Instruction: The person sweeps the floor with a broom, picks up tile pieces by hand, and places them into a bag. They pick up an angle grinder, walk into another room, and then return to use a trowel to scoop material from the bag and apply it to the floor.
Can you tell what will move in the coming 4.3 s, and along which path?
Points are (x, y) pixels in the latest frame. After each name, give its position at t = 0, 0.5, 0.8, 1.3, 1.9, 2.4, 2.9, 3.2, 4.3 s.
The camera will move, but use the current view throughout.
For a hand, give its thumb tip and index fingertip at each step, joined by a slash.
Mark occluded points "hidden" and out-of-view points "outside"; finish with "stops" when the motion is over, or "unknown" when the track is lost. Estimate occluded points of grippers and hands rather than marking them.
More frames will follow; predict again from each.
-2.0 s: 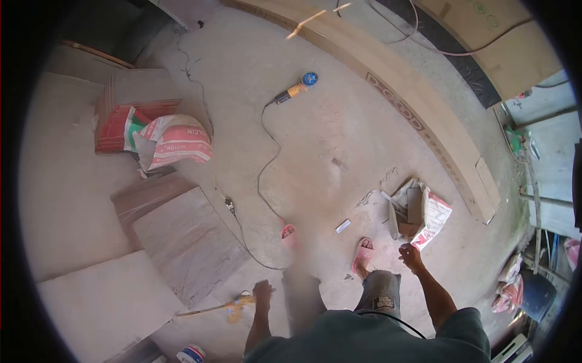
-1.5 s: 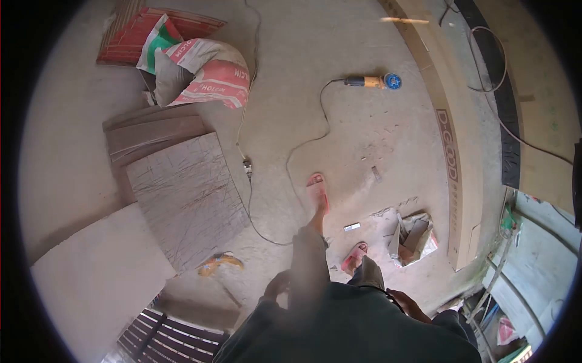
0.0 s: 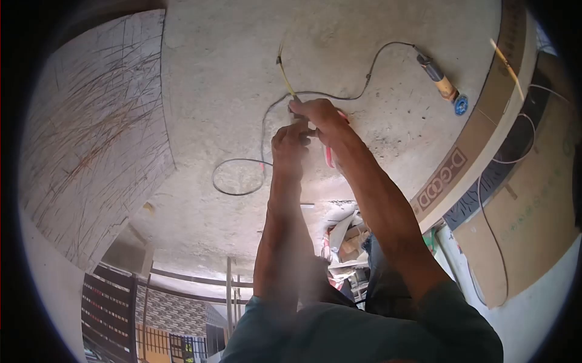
orange and black angle grinder with blue disc and cord: (442, 83) (442, 83) (442, 83) (473, 121) hidden hidden hidden hidden hidden
black extension socket with thin yellow wire: (297, 104) (303, 29) (303, 29) (303, 29) (303, 29) (303, 29) (303, 29) (303, 29) hidden
left hand: (301, 124)/(307, 130) (323, 121)/(315, 126) (436, 76)/(446, 59) (480, 140)/(470, 129) outside unknown
right hand: (289, 103)/(294, 112) (405, 59)/(396, 65) (435, 102)/(429, 105) (482, 136)/(465, 124) unknown

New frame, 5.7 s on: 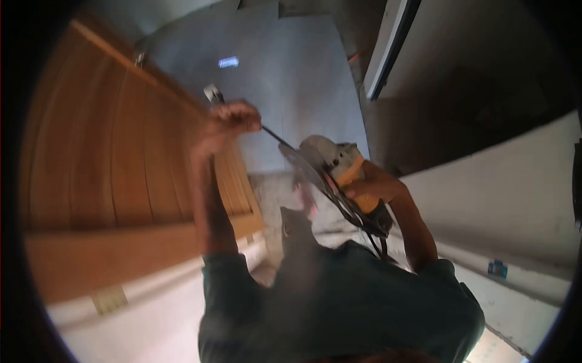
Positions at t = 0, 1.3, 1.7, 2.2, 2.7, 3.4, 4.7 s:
orange and black angle grinder with blue disc and cord: (351, 180) outside outside outside outside outside hidden
left hand: (264, 123)/(262, 119) outside outside outside outside outside (339, 2)/(339, 3)
right hand: (348, 186)/(342, 160) outside outside outside outside outside (271, 2)/(272, 5)

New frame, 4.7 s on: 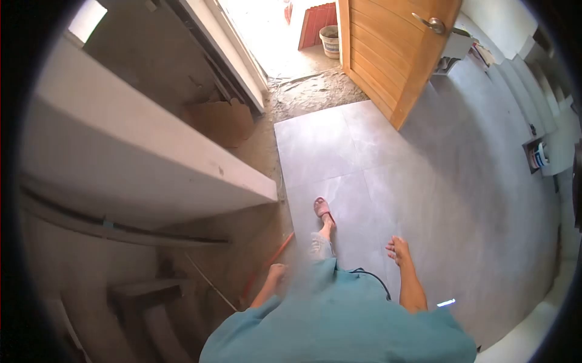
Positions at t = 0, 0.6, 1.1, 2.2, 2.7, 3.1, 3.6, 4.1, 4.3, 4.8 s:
thin green wire: (284, 83) (284, 83) (276, 104) (279, 114) (280, 152) (318, 174) (231, 244) (197, 346) outside outside
left hand: (287, 265)/(288, 268) (279, 126)/(277, 129) (275, 112)/(275, 114) (260, 147)/(261, 152) (230, 262)/(233, 269) (218, 360)/(211, 361) (220, 274)/(226, 277) outside outside outside
right hand: (392, 237)/(390, 238) (317, 129)/(322, 131) (332, 109)/(337, 114) (285, 103)/(286, 103) (296, 147)/(292, 151) (302, 150)/(297, 153) (249, 277)/(249, 275) (305, 260)/(299, 252) (268, 277)/(249, 261) (226, 353)/(227, 349)

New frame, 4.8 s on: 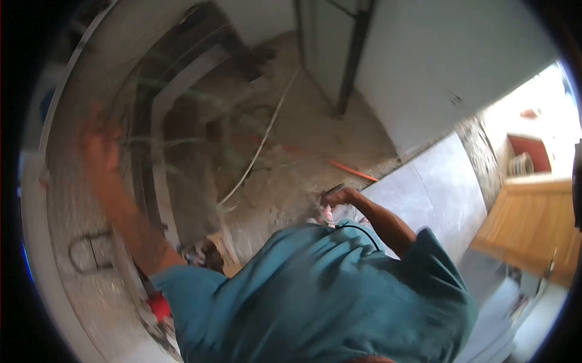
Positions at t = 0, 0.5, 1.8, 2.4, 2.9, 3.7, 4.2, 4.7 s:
thin green wire: (186, 141) (227, 111) hidden hidden hidden hidden hidden hidden
left hand: (110, 124)/(104, 114) (185, 116)/(190, 117) (493, 247)/(489, 242) outside (500, 328)/(501, 326) outside outside outside
right hand: (311, 196)/(304, 190) (340, 156)/(336, 156) (477, 321)/(477, 317) outside outside outside outside outside

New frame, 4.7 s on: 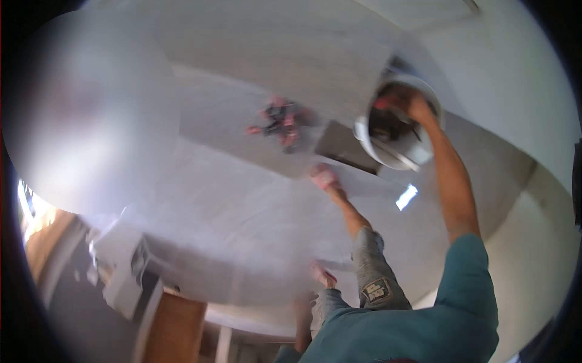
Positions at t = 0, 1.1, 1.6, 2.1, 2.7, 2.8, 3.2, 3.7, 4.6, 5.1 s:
trowel with orange handle: (386, 103) outside hidden hidden (246, 362) (230, 360) (190, 351) (153, 335) (108, 301) (106, 295)
left hand: (309, 292)/(311, 290) outside (290, 362)/(291, 362) outside (241, 361)/(242, 360) (233, 359)/(234, 359) (189, 353)/(191, 352) (150, 336)/(151, 336) (107, 302)/(108, 302) (103, 295)/(105, 295)
right hand: (390, 100)/(393, 94) outside outside outside outside outside outside outside/(138, 362) (99, 314)/(99, 314) (82, 281)/(82, 280)

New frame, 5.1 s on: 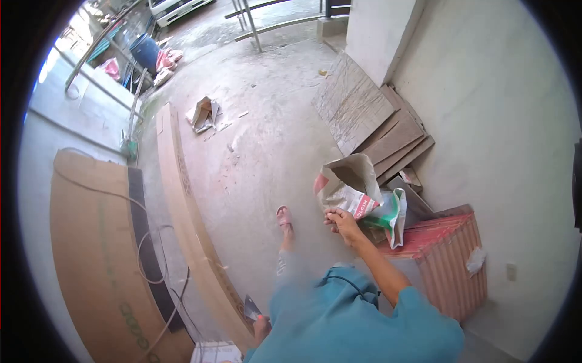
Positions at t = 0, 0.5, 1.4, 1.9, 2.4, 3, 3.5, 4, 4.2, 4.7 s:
trowel with orange handle: (256, 315) (261, 163) (453, 271) (448, 273) stops
red and white Holcim cement bag: (348, 187) (348, 187) (348, 187) (340, 184) (337, 184) (339, 183) (337, 187) (327, 194) (326, 194) (301, 203)
left hand: (266, 313)/(265, 317) (270, 171)/(265, 171) (451, 264)/(455, 265) (346, 173)/(346, 169) (328, 180)/(331, 179) (338, 167)/(335, 157) (339, 169)/(335, 167) (328, 174)/(322, 169) (329, 169)/(321, 165) (327, 182)/(322, 177)
right hand: (331, 215)/(328, 212) (339, 212)/(338, 213) (317, 277)/(315, 275) (358, 214)/(360, 218) (365, 198)/(367, 203) (369, 214)/(371, 215) (371, 210)/(370, 212) (362, 217)/(352, 221) (359, 219)/(347, 223) (323, 245)/(309, 243)

